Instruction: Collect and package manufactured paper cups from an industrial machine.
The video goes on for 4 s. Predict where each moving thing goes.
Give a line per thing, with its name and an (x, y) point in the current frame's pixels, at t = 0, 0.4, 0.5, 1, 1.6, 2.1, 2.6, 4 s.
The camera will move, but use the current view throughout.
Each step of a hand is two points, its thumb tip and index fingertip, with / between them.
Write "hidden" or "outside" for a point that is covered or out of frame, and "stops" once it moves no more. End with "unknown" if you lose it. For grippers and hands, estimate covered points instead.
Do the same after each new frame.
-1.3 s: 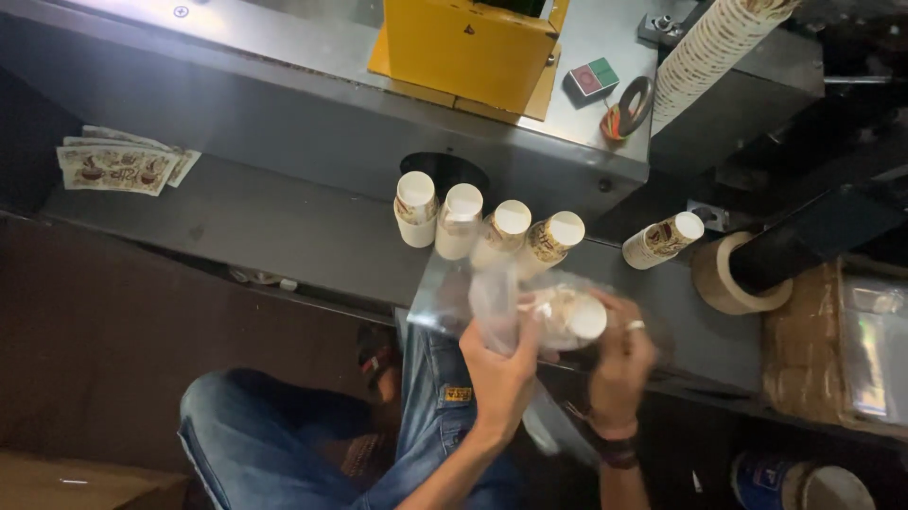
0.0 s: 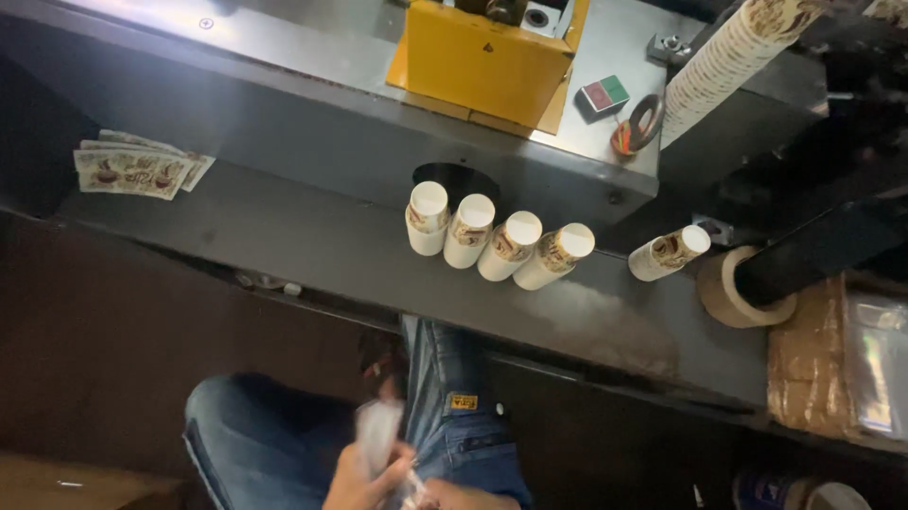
bundle of clear plastic sleeves: (377, 436) (345, 460) (347, 472) (370, 447) (409, 404) (351, 417) (373, 431) hidden
stack of printed paper cups: (416, 497) (397, 486) (389, 492) hidden hidden hidden hidden hidden
clear plastic sleeve: hidden hidden hidden hidden hidden (404, 438) (431, 436) (475, 481)
left hand: (404, 463)/(404, 455) (376, 485)/(381, 462) (383, 492)/(375, 447) (359, 504)/(349, 471) (400, 433)/(387, 381) (392, 459)/(387, 434) (405, 450)/(408, 456) (440, 459)/(442, 451)
right hand: (431, 461)/(412, 444) (393, 437)/(382, 420) (365, 500)/(356, 460) (394, 427)/(385, 416) (397, 439)/(400, 427) (429, 428)/(446, 449) (455, 389)/(458, 405) (464, 484)/(467, 482)

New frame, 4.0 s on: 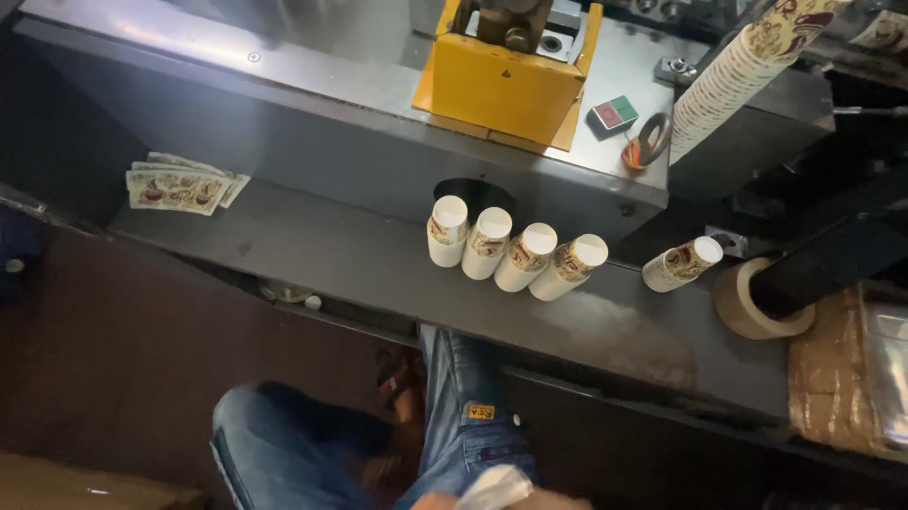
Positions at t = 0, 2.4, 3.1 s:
bundle of clear plastic sleeves: hidden (392, 442) (464, 420)
stack of printed paper cups: (567, 268) (365, 401) hidden
tall stack of printed paper cups: (731, 78) (756, 43) (734, 206)
clear plastic sleeve: (494, 489) (372, 413) hidden
left hand: (459, 465)/(462, 458) (402, 433)/(430, 406) (487, 431)/(495, 433)
right hand: (484, 489)/(486, 488) (734, 67)/(831, 18) (664, 243)/(711, 213)

